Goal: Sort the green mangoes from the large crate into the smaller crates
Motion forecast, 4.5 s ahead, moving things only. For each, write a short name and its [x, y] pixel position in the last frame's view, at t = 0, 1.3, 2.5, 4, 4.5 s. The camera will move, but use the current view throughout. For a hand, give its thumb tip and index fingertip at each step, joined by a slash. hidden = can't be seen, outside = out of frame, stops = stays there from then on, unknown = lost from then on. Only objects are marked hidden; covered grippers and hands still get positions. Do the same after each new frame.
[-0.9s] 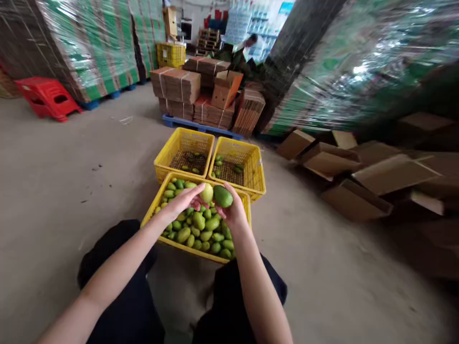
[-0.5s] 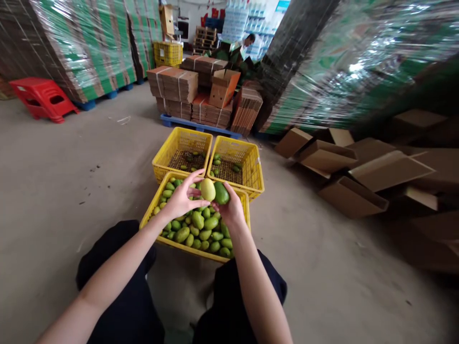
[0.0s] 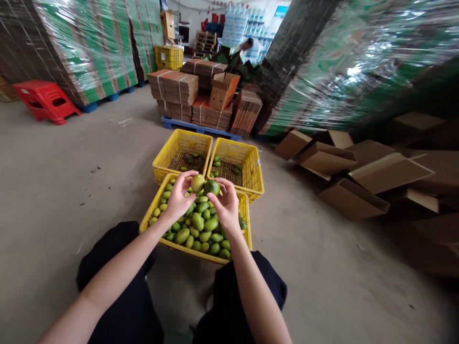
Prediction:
pale yellow mango: [197, 183] [188, 190] [192, 193] [194, 194] [196, 194]
dark green mango: [212, 188] [215, 200] [221, 203] [212, 201] [211, 203]
left hand: [199, 193]/[196, 174] [188, 179]/[196, 185] [191, 183]/[196, 184] [192, 187]/[199, 188] [195, 188]/[199, 187]
right hand: [208, 192]/[214, 181] [217, 187]/[216, 192] [222, 191]/[220, 195] [213, 194]/[210, 193] [210, 195]/[211, 195]

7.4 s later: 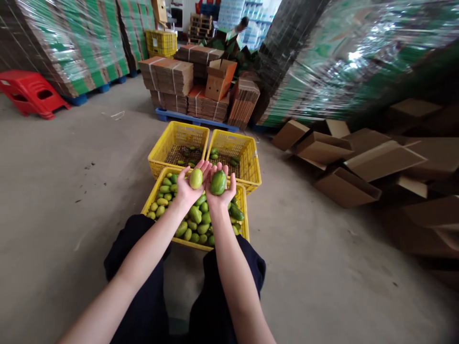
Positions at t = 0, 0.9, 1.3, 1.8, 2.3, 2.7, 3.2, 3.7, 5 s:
pale yellow mango: [196, 178] [190, 179] [189, 178] [185, 176] [187, 179] [191, 175] [196, 177] [194, 184] hidden
dark green mango: [218, 183] [221, 184] [212, 185] [214, 184] [215, 186] [214, 178] [211, 182] [220, 187] [202, 248]
left hand: [191, 167]/[201, 158] [192, 171]/[191, 171] [186, 172]/[190, 165] [183, 168]/[190, 167] [182, 171]/[188, 170] [197, 182]/[189, 169] [201, 180]/[193, 170] [193, 177]/[197, 180] [169, 204]/[167, 195]
right hand: [229, 173]/[226, 167] [226, 175]/[225, 174] [217, 173]/[213, 173] [215, 174]/[213, 175] [216, 176]/[212, 176] [211, 179]/[216, 170] [204, 187]/[212, 172] [219, 179]/[219, 180] [193, 239]/[194, 231]

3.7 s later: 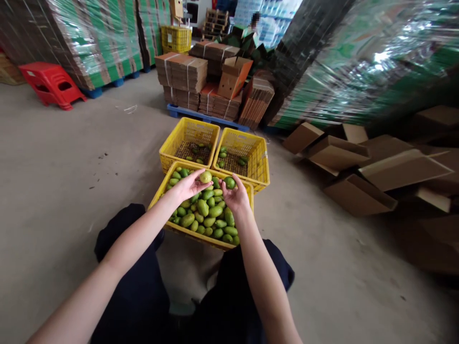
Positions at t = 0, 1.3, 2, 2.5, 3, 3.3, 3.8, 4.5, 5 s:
dark green mango: [229, 183] [208, 239] hidden hidden hidden hidden hidden hidden hidden
large light green mango: [203, 207] [203, 207] [203, 207] [222, 195] [237, 199] [240, 202] [238, 199] [231, 175] [223, 176]
small yellow-green mango: hidden hidden hidden hidden hidden hidden [204, 184] [211, 175] [210, 172]
left hand: [204, 170]/[208, 174] [179, 195]/[177, 187] [177, 197]/[176, 190] [180, 201]/[180, 200] [194, 229]/[195, 233] [196, 226]/[196, 232] [205, 174]/[204, 183] [216, 183]/[208, 171] [216, 180]/[206, 169]
right hand: [229, 174]/[229, 176] [200, 230]/[201, 223] [200, 205]/[204, 201] [224, 185]/[224, 186] [239, 190]/[236, 193] [242, 191]/[241, 195] [237, 186]/[235, 188] [223, 179]/[236, 166] [219, 180]/[225, 169]

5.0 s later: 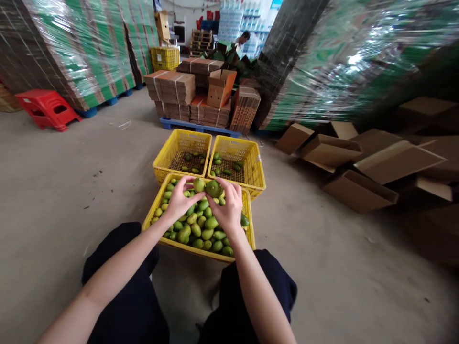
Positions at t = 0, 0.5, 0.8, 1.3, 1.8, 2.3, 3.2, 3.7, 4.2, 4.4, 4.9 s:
large light green mango: [212, 188] [213, 195] [220, 186] [211, 187] [215, 196] [220, 197] [217, 199] [219, 200] [221, 201] stops
small yellow-green mango: [199, 185] [199, 193] [198, 186] [199, 186] [190, 187] [188, 191] [189, 198] [189, 196] [188, 193] [190, 198] [188, 200]
left hand: [206, 193]/[196, 182] [200, 182]/[201, 197] [204, 191]/[200, 176] [204, 192]/[198, 181] [192, 179]/[195, 180] [189, 177]/[194, 183] [189, 185]/[199, 186] [190, 187]/[196, 188] [193, 185]/[192, 186] [193, 188]/[196, 189] [189, 193]/[194, 191]
right hand: [209, 193]/[214, 181] [214, 184]/[207, 190] [215, 185]/[217, 180] [209, 192]/[215, 182] [218, 183]/[214, 186] [225, 182]/[221, 188] [219, 185]/[214, 189] [220, 184]/[212, 187] [219, 188]/[216, 191] [220, 191]/[218, 192] [224, 192]/[220, 190]

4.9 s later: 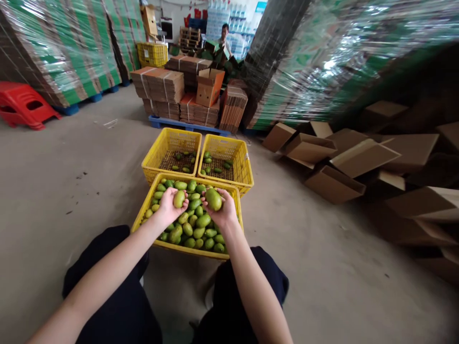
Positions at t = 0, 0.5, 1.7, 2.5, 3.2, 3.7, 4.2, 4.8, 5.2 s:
small yellow-green mango: [179, 199] [189, 197] [188, 190] [194, 188] [189, 189] [189, 196] [180, 194] [192, 193] [197, 195]
left hand: [180, 192]/[185, 190] [189, 192]/[195, 193] [187, 186]/[187, 187] [202, 193]/[197, 182] [190, 184]/[196, 185] [190, 181]/[196, 188] [185, 184]/[183, 195] [197, 199]/[192, 188] [199, 206]/[200, 191]
right hand: [215, 189]/[210, 187] [222, 190]/[213, 188] [210, 192]/[207, 191] [204, 195]/[214, 183] [215, 195]/[213, 196] [214, 188]/[211, 194] [213, 193]/[207, 199] [209, 201]/[214, 193] [205, 206]/[208, 194]

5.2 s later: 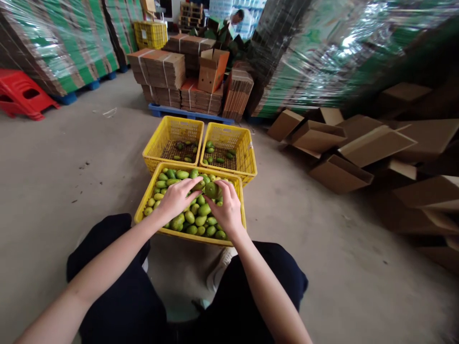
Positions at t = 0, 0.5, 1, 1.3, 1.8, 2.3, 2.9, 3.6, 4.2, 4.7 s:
large light green mango: [212, 190] [211, 187] [210, 191] [209, 186] [208, 182] [223, 191] [224, 201] hidden hidden hidden
small yellow-green mango: [199, 184] [195, 182] [196, 195] [194, 180] [191, 175] [189, 226] [179, 150] hidden hidden hidden
oblong green mango: [204, 209] [204, 209] [204, 209] [204, 209] [204, 209] [204, 209] [204, 209] [204, 209] [201, 202] [197, 194]
left hand: [201, 195]/[202, 180] [197, 188]/[197, 178] [196, 187]/[198, 197] [200, 183]/[197, 177] [192, 176]/[191, 168] [200, 221]/[201, 220] [158, 164]/[168, 165] [172, 179]/[176, 176] [173, 178]/[176, 175] [166, 182]/[170, 182]
right hand: [206, 195]/[210, 182] [204, 191]/[213, 179] [212, 183]/[205, 187] [204, 188]/[214, 180] [205, 187]/[215, 178] [225, 180]/[222, 183] [222, 188]/[222, 191] unknown

